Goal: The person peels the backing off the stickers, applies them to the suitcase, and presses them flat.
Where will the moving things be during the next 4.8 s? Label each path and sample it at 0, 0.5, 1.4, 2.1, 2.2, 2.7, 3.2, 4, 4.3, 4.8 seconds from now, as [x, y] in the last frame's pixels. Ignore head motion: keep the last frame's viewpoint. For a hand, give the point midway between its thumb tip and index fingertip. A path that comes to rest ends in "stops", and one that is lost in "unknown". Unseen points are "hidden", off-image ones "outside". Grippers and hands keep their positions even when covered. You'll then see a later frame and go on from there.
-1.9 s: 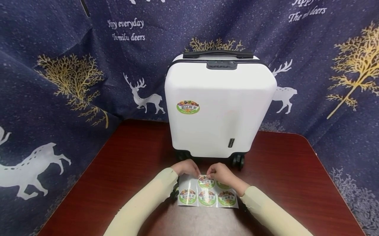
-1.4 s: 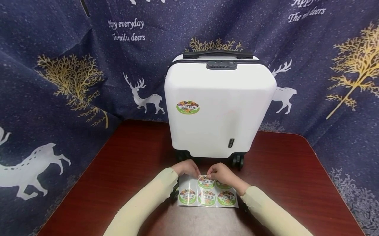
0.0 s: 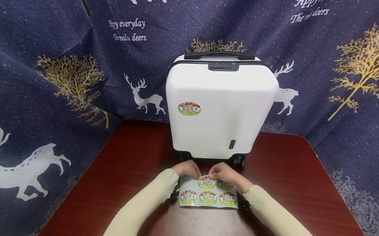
oval green fruit sticker: [207, 182] [207, 183] [208, 182] [208, 181] [208, 181] [208, 181] [208, 181] [209, 180] [210, 175] [212, 159]
right hand: [209, 178] [210, 177] [209, 177] [209, 177] [209, 176] [210, 177] [210, 177] [210, 175] [211, 171] [214, 154]

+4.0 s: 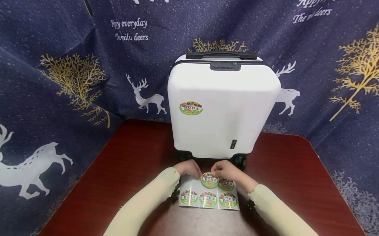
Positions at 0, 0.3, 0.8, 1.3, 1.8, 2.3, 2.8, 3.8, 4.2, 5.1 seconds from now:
oval green fruit sticker: [210, 180] [211, 175] [214, 158] [216, 143] [217, 132] [220, 124] [220, 119] [218, 113] stops
right hand: [211, 175] [212, 170] [215, 154] [220, 139] [221, 129] [225, 120] [224, 116] [223, 107] [223, 104] [222, 103]

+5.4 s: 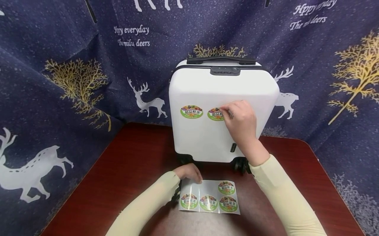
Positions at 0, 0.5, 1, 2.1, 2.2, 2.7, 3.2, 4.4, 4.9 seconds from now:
right hand: [222, 107] [222, 107] [226, 109] [232, 128] [231, 131] [230, 150] [229, 166] [225, 184] [224, 185]

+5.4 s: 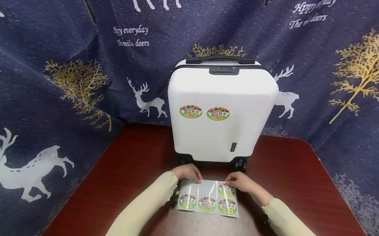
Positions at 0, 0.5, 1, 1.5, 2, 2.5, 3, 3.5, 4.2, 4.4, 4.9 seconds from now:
left hand: [200, 183] [202, 181] [205, 180] [215, 182] stops

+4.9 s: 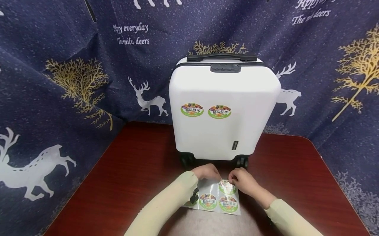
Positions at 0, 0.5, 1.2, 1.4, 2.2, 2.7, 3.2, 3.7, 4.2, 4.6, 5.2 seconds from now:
oval green fruit sticker: [227, 187] [228, 186] [228, 187] [228, 188] [228, 188] [228, 187] [229, 187] [228, 188] [228, 189] [229, 189] [232, 177]

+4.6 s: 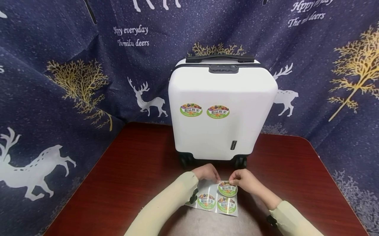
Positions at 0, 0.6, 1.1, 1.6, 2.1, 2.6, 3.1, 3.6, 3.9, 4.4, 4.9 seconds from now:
oval green fruit sticker: [227, 189] [231, 177] [234, 165] [239, 159] [242, 146] [244, 132] [246, 123] [245, 119] [246, 116] stops
right hand: [230, 184] [232, 175] [236, 164] [241, 157] [247, 143] [251, 130] [252, 121] [252, 116] [253, 112] [254, 108] [254, 108]

